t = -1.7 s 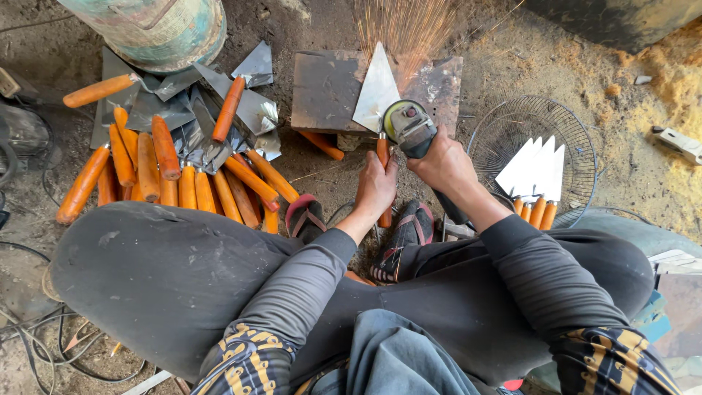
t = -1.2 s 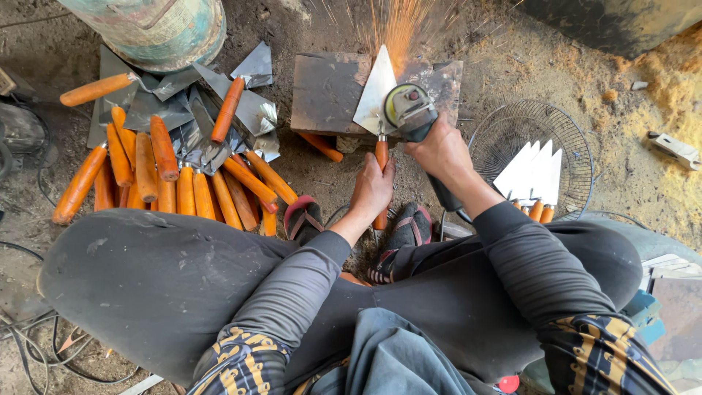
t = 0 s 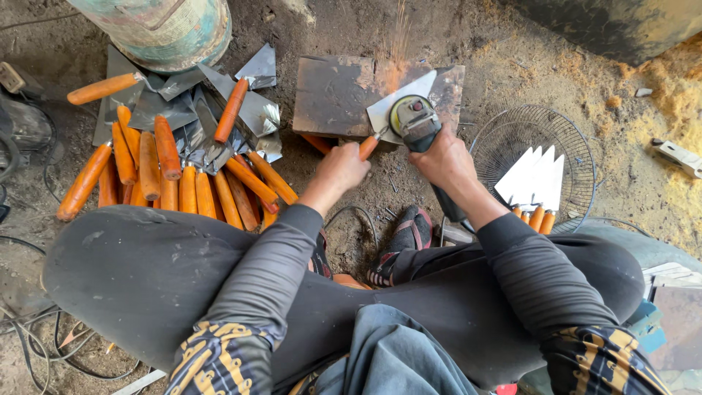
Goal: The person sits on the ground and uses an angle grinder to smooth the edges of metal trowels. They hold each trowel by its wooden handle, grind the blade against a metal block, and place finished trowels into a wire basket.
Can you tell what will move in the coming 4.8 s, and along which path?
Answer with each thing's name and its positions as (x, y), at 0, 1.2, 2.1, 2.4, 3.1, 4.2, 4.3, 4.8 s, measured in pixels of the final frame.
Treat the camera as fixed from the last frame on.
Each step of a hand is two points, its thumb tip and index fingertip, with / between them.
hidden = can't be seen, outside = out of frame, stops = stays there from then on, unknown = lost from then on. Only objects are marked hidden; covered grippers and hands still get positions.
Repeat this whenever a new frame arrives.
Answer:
angle grinder: (422, 134) (424, 119) (411, 120) (427, 113) (448, 110) (444, 110) (452, 106) (430, 121)
pointed trowel with orange wooden handle: (384, 125) (389, 121) (388, 130) (392, 125) (388, 128) (391, 137) (390, 138) (384, 141)
left hand: (366, 165)/(356, 159) (351, 99)/(353, 97) (354, 99)/(356, 95) (352, 100)/(355, 97) (347, 147)/(340, 143) (370, 171)/(362, 169) (369, 172)/(361, 170) (360, 176)/(351, 174)
right hand: (410, 158)/(442, 137) (416, 144)/(445, 116) (407, 145)/(432, 106) (419, 137)/(446, 103) (435, 127)/(468, 108) (426, 124)/(458, 110) (436, 119)/(465, 105) (420, 139)/(449, 117)

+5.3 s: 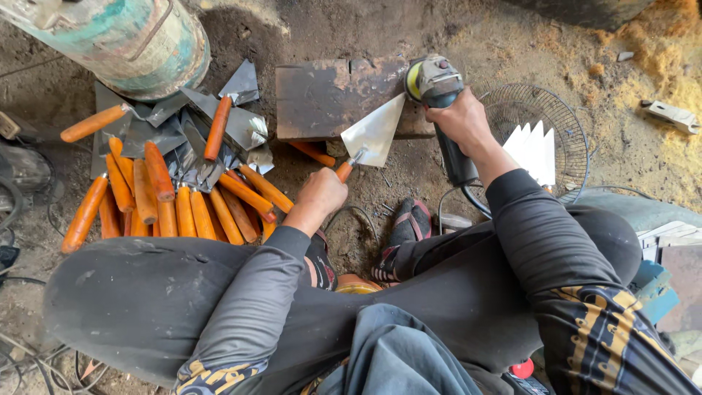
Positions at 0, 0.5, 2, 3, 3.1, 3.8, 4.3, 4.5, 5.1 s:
angle grinder: (442, 99) (386, 133) (422, 108) (411, 116) (378, 139) (396, 156) (405, 152) (412, 142) (430, 113)
pointed trowel with orange wooden handle: (365, 147) (359, 149) (357, 147) (356, 144) (347, 146) (349, 139) (352, 137) stops
left hand: (342, 186)/(335, 186) (341, 185)/(332, 183) (333, 182)/(326, 177) (327, 181)/(324, 174) (328, 179)/(324, 172) (331, 167)/(314, 165) (328, 168)/(312, 164) (331, 166)/(313, 162) (321, 170)/(312, 167)
right hand: (429, 115)/(449, 101) (375, 155)/(402, 125) (410, 123)/(434, 106) (394, 138)/(423, 118) (373, 160)/(398, 131) (395, 177)/(415, 146) (400, 174)/(422, 146) (404, 165)/(428, 136) (415, 130)/(444, 110)

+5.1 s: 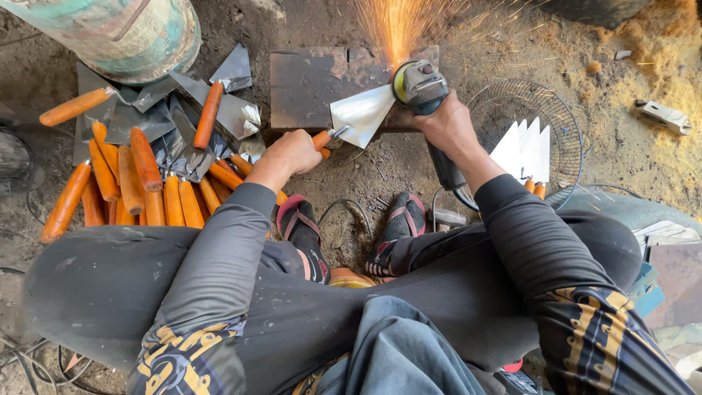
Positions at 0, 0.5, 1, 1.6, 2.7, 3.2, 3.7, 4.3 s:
angle grinder: (428, 102) (429, 97) (383, 131) (375, 123) (396, 120) (388, 125) stops
left hand: (315, 156)/(306, 153) (315, 157)/(305, 154) (324, 156)/(306, 153) (322, 156)/(308, 153) (359, 157)/(352, 164) stops
right hand: (412, 118)/(442, 99) (417, 115)/(440, 98) (380, 154)/(404, 122) (371, 147)/(396, 121) (385, 140)/(409, 113) (382, 147)/(407, 116) stops

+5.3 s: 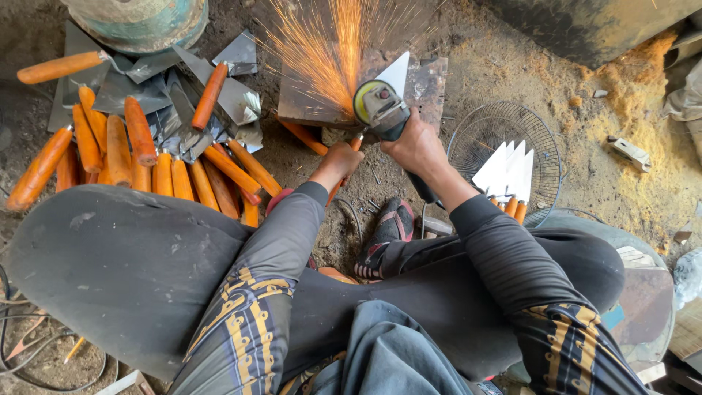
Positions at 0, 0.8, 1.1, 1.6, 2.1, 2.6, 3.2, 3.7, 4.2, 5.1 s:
angle grinder: (392, 123) (408, 127) (405, 129) (400, 133) (403, 141) (408, 136) (400, 132) (382, 130) (389, 125) (426, 111)
pointed trowel with orange wooden handle: (363, 125) (366, 117) (366, 117) (364, 115) (364, 108) (365, 110) (353, 142) (357, 142) stops
left hand: (360, 154)/(355, 163) (362, 153)/(353, 164) (362, 155)/(353, 166) (363, 157)/(358, 162) (360, 155)/(358, 160) (358, 154)/(355, 157) (343, 175)/(334, 183) (343, 170)/(332, 170) (344, 173)/(332, 172) (343, 177)/(333, 176)
right hand: (384, 145)/(410, 117) (397, 150)/(426, 121) (396, 151)/(422, 126) (391, 159)/(419, 127) (396, 166)/(425, 129) (401, 160)/(428, 127) (390, 155)/(415, 127) (378, 151)/(405, 121) (381, 147)/(408, 120) (414, 130)/(430, 117)

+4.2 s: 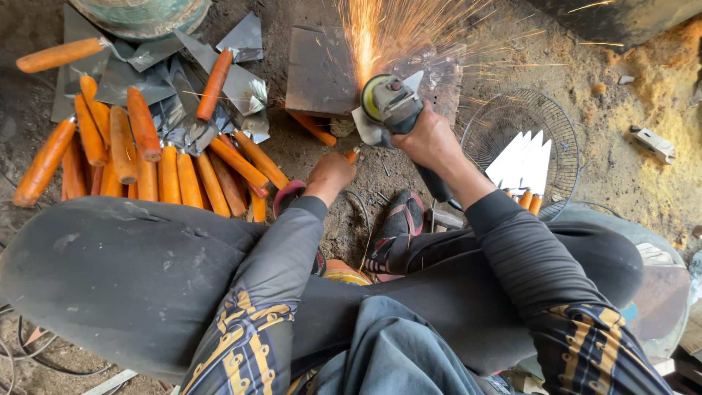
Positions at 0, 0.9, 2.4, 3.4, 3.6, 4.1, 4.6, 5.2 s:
angle grinder: (401, 115) (441, 101) (441, 98) (431, 103) (388, 126) (444, 94) (410, 147) (433, 114)
pointed trowel with orange wooden handle: (367, 134) (368, 134) (364, 134) (361, 132) (352, 130) (360, 129) (354, 123) (348, 125)
left hand: (352, 165)/(340, 162) (350, 168)/(340, 166) (345, 167)/(335, 167) (344, 166)/(333, 165) (344, 164)/(332, 163) (339, 162)/(328, 164) (328, 157)/(318, 163) (324, 157)/(312, 155)
right hand: (393, 139)/(421, 110) (427, 121)/(445, 107) (426, 116)/(447, 98) (416, 124)/(442, 103) (381, 151)/(412, 118) (429, 111)/(459, 93) (404, 168)/(429, 134) (419, 133)/(447, 108)

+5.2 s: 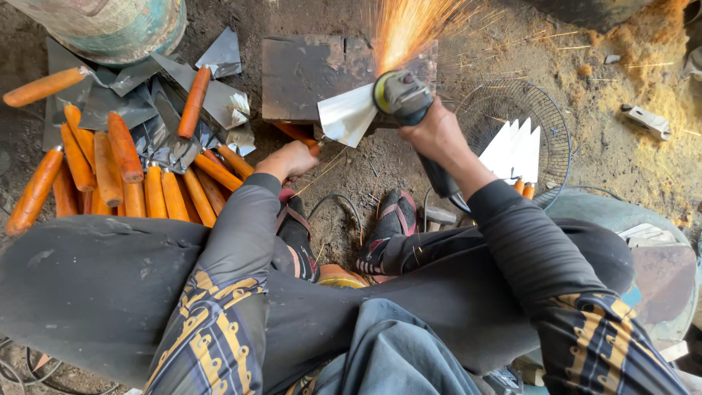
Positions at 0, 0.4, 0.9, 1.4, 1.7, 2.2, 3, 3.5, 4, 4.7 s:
angle grinder: (412, 110) (397, 118) (372, 142) (395, 118) (412, 92) (394, 107) (462, 76) outside outside (600, 210)
pointed trowel with orange wooden handle: (336, 127) (334, 121) (327, 124) (335, 125) (336, 123) (334, 124) (347, 139) (499, 159) (528, 177) (528, 175)
left hand: (315, 160)/(303, 160) (316, 158)/(304, 165) (317, 159)/(304, 167) (316, 160)/(305, 164) (315, 159)/(305, 162) (313, 158)/(304, 163) (320, 169)/(305, 166) (465, 178)/(456, 164) (518, 211)/(505, 198) (369, 55)/(356, 64)
right hand: (400, 129)/(427, 102) (391, 143)/(415, 108) (372, 162)/(395, 124) (386, 142)/(410, 108) (398, 115)/(425, 88) (381, 129)/(407, 96) (443, 90)/(460, 80) outside outside (642, 172)/(633, 165)

